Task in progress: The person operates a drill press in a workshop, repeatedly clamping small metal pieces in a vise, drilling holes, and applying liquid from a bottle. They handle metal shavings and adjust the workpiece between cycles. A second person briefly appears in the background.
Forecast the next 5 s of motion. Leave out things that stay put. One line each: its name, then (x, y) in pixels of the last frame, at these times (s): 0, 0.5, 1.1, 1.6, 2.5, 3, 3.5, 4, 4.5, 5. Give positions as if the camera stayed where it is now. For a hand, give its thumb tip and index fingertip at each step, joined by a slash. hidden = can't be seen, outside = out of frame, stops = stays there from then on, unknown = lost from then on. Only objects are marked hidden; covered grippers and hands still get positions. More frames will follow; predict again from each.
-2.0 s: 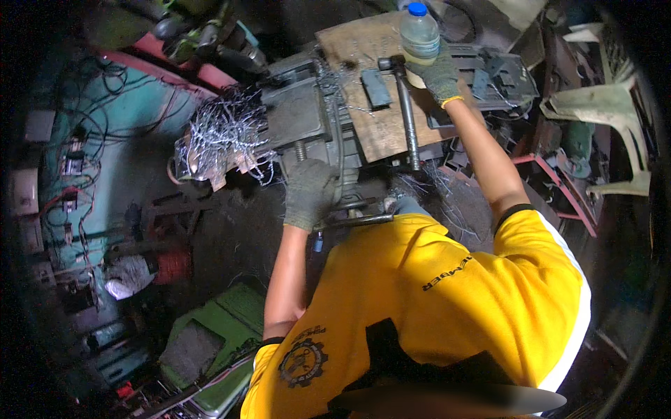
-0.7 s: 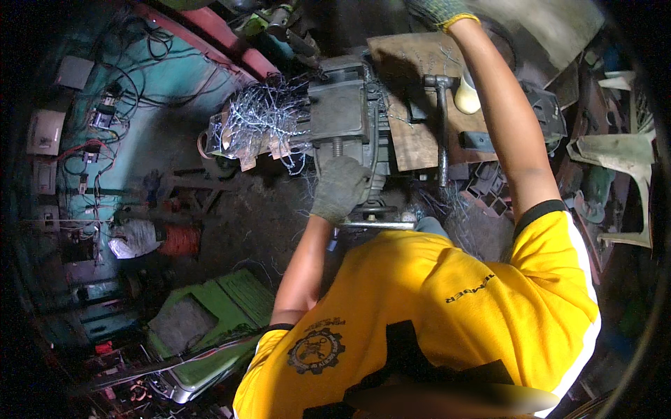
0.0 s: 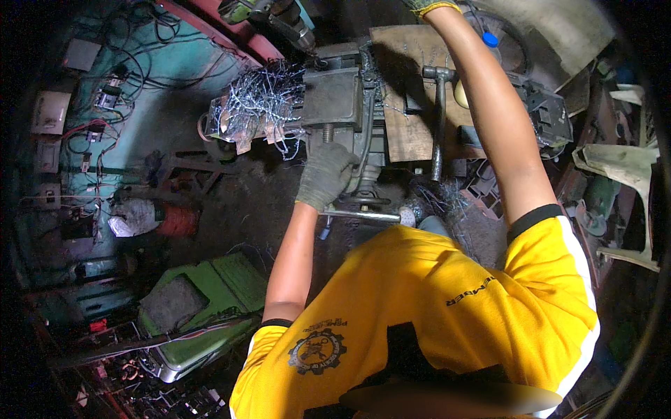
left hand: (351, 168)/(353, 161) (347, 165)/(350, 160) (348, 168)/(351, 160) (347, 168)/(350, 162) (348, 170)/(352, 161) (347, 171)/(350, 163) (347, 171)/(351, 162) (347, 171)/(350, 164) (347, 161)/(351, 155) outside

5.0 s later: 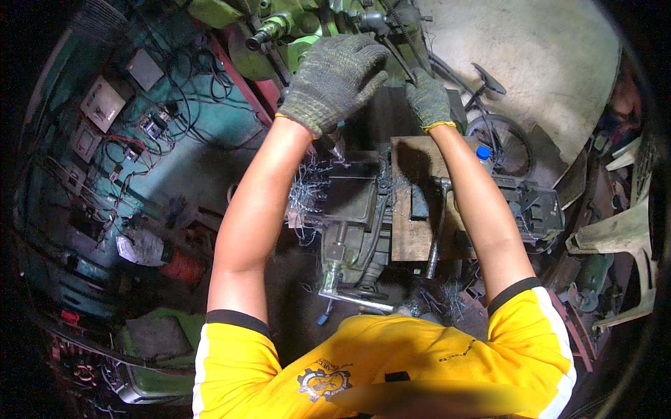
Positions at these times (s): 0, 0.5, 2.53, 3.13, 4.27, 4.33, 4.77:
left hand: (384, 73)/(383, 51) (352, 26)/outside (359, 276)/(359, 272) (358, 277)/(366, 272) (355, 277)/(358, 270) (355, 277)/(358, 270) (356, 281)/(353, 279)

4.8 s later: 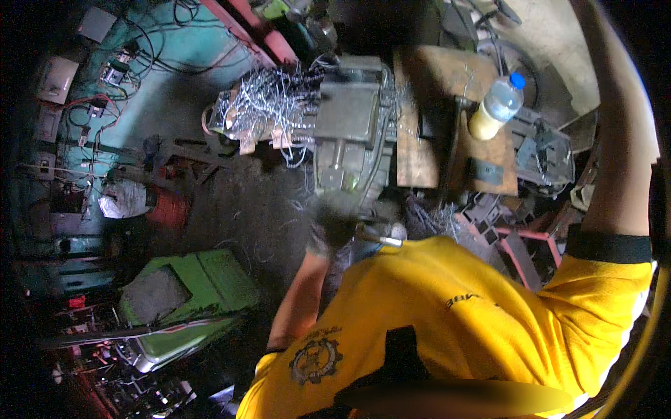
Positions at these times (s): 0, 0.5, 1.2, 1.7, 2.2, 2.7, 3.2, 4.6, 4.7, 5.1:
metal-handled hammer: (454, 149) (454, 149) (454, 149) (454, 149) (454, 149) (455, 156) (392, 205) (361, 313) (361, 308) (377, 311)
steel vise crank handle: (372, 239) (372, 239) (375, 238) (373, 238) (371, 236) (359, 236) (359, 236) (359, 236) (359, 236) (344, 234)
left hand: (356, 209)/(352, 207) (355, 205)/(357, 198) (344, 208)/(346, 199) (347, 207)/(349, 200) (352, 205)/(355, 198) (450, 215)/(438, 184) (392, 263)/(386, 232) (378, 307)/(387, 305) (380, 315)/(390, 310) (374, 379)/(394, 346)

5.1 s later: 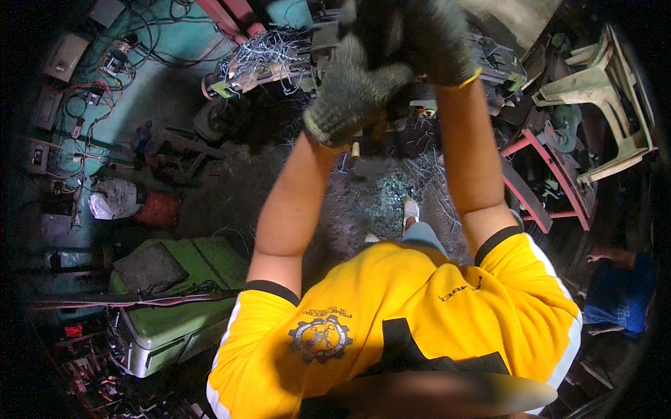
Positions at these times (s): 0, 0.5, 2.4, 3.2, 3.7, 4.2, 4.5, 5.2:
metal-handled hammer: (390, 47) (467, 51) (414, 53) stops
small rectangular metal plate: hidden hidden (327, 26) (344, 26) (316, 31) (406, 52) (441, 70) (456, 71)
steel vise crank handle: (347, 93) (331, 88) (332, 94) stops
left hand: (411, 66)/(408, 32) (349, 69)/(340, 53) (322, 47)/(322, 44) (219, 86)/(216, 81) (236, 70)/(237, 64) (347, 57)/(345, 50) (357, 69)/(355, 63) (328, 66)/(321, 66)
right hand: (381, 5)/outside (447, 8)/outside (335, 32)/(339, 27) (357, 26)/(368, 21) (317, 39)/(323, 26) (408, 63)/(413, 53) (448, 75)/(445, 65) (394, 38)/(402, 40)

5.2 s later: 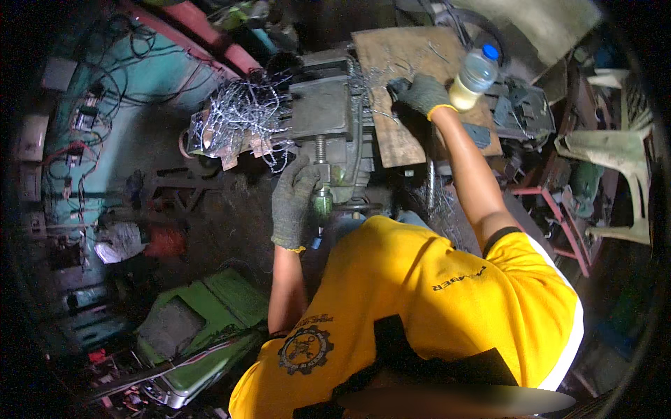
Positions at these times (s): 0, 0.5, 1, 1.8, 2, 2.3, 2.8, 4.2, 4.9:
metal-handled hammer: (431, 162) (431, 162) (431, 162) (431, 162) (431, 162) (431, 162) (431, 162) (423, 136) (425, 142)
small rectangular metal plate: (399, 89) (316, 72) (328, 75) (328, 76) (324, 76) (322, 76) (315, 75) stops
steel vise crank handle: (322, 209) (322, 209) (322, 209) (322, 209) (322, 209) (322, 209) (322, 209) (322, 209) (323, 194)
left hand: (314, 171)/(306, 160) (296, 104)/(290, 92) (316, 91)/(315, 85) (314, 93)/(316, 88) (317, 94)/(315, 85) (312, 91)/(313, 88) (287, 105)/(290, 105) (325, 212)/(323, 193) (333, 197)/(342, 193)
right hand: (399, 94)/(410, 91) (331, 81)/(327, 60) (349, 81)/(359, 74) (336, 87)/(349, 73) (332, 87)/(343, 72) (329, 88)/(342, 73) (355, 85)/(372, 69) (413, 163)/(412, 165) (396, 193)/(398, 172)

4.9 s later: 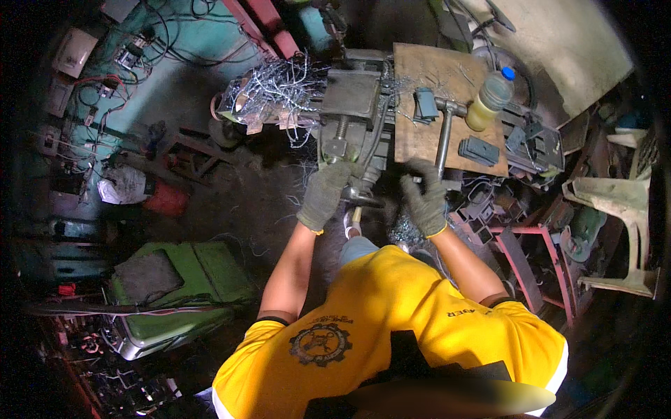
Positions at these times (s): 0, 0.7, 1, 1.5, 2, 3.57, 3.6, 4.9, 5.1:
metal-handled hammer: (443, 141) (443, 141) (443, 141) (443, 141) (443, 141) (442, 138) (441, 137) (361, 210) (343, 204)
small rectangular metal plate: (354, 67) (356, 69) (364, 73) (373, 78) (374, 79) (373, 85) (373, 85) hidden hidden
steel vise crank handle: (335, 168) (320, 175) (323, 177) (321, 174) (321, 175) (357, 198) stops
left hand: (345, 172)/(354, 173) (338, 93)/(336, 82) (352, 83)/(346, 72) (357, 94)/(357, 96) (365, 94)/(355, 87) (396, 237)/(396, 216) (399, 239)/(399, 215) (380, 241)/(379, 240) (371, 228)/(373, 232)
right hand: (403, 183)/(409, 164) (260, 196)/(267, 195) (265, 205)/(263, 201) (262, 204)/(263, 204) (263, 202)/(265, 203) (422, 168)/(425, 167) (421, 169)/(425, 167) (357, 252)/(370, 237) (350, 244)/(357, 238)

